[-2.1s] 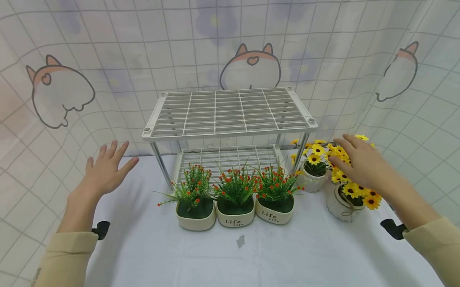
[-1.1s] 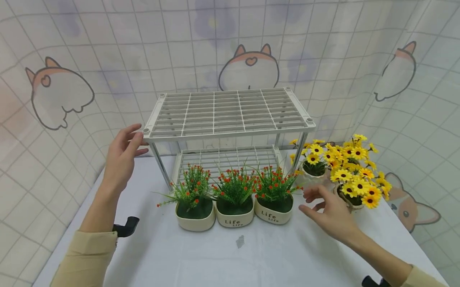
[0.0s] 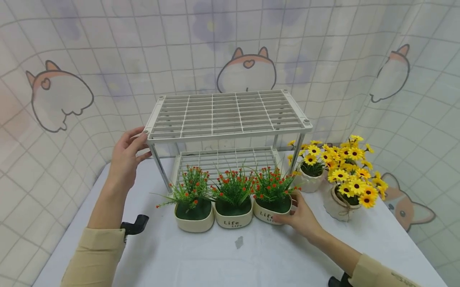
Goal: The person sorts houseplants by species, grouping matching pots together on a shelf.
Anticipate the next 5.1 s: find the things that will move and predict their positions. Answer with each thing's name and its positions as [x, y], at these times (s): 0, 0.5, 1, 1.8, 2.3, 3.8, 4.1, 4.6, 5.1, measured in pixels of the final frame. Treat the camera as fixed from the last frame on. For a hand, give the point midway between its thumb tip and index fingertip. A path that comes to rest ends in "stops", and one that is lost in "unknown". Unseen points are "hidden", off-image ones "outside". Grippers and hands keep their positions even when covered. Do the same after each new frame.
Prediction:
cream "Life" pot with red flowers: [272, 203] [280, 201] [290, 193] [286, 149] [265, 111] [208, 97] [193, 95] [179, 92] [180, 92]
right hand: [277, 201] [284, 199] [294, 193] [290, 155] [270, 124] [219, 109] [204, 106] [192, 102] [198, 110]

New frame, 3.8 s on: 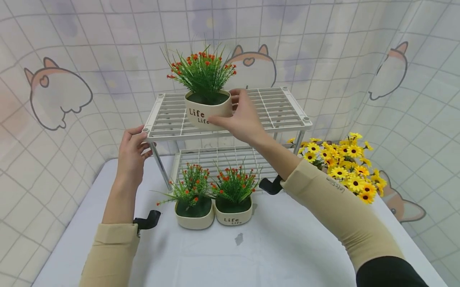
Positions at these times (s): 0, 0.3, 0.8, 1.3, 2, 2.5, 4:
cream "Life" pot with red flowers: [208, 95] [192, 93] [178, 90] stops
right hand: [219, 107] [204, 104] [192, 100] [198, 108] [246, 176] [255, 197] [249, 199]

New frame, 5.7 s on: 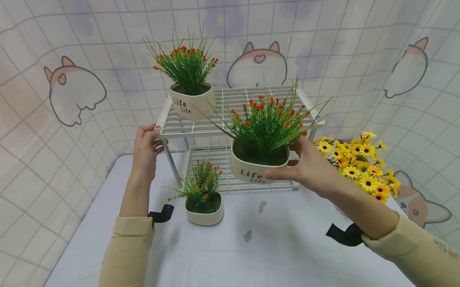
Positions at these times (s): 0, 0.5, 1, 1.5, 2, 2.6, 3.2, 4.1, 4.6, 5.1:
cream "Life" pot with red flowers: [262, 148] [258, 114] [250, 97] [242, 91] [238, 87] stops
right hand: [265, 151] [264, 117] [257, 105] [251, 99] [247, 95] [247, 96] [252, 110] [234, 185] [223, 198] [213, 201]

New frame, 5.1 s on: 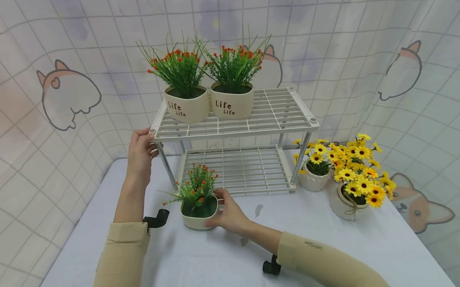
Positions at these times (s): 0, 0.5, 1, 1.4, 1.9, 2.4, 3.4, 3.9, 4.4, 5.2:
plain cream pot with red flowers: [199, 206] [200, 205] [204, 206] [216, 206] [231, 202] [252, 190] [278, 143] [285, 102] [280, 89] [277, 85]
right hand: [209, 204] [207, 204] [213, 204] [223, 204] [239, 201] [261, 190] [288, 148] [293, 110] [287, 95] [287, 92]

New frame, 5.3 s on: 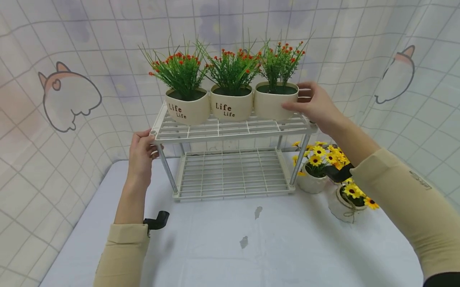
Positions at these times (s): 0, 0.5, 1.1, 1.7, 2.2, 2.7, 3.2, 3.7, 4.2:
right hand: [287, 96] [303, 107] [336, 139] [355, 180] [367, 204] [359, 207] [347, 195] stops

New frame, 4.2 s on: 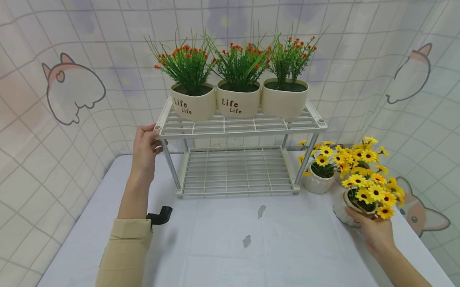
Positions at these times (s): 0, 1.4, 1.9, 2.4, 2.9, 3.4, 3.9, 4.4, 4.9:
twine-tied white pot with yellow flowers: [362, 199] [295, 192] [272, 176] [256, 169] [239, 166] [222, 164] [211, 163] [200, 161] [201, 162]
right hand: [353, 196] [287, 192] [269, 179] [254, 173] [242, 172] [228, 169] [217, 167] [206, 165] [208, 168]

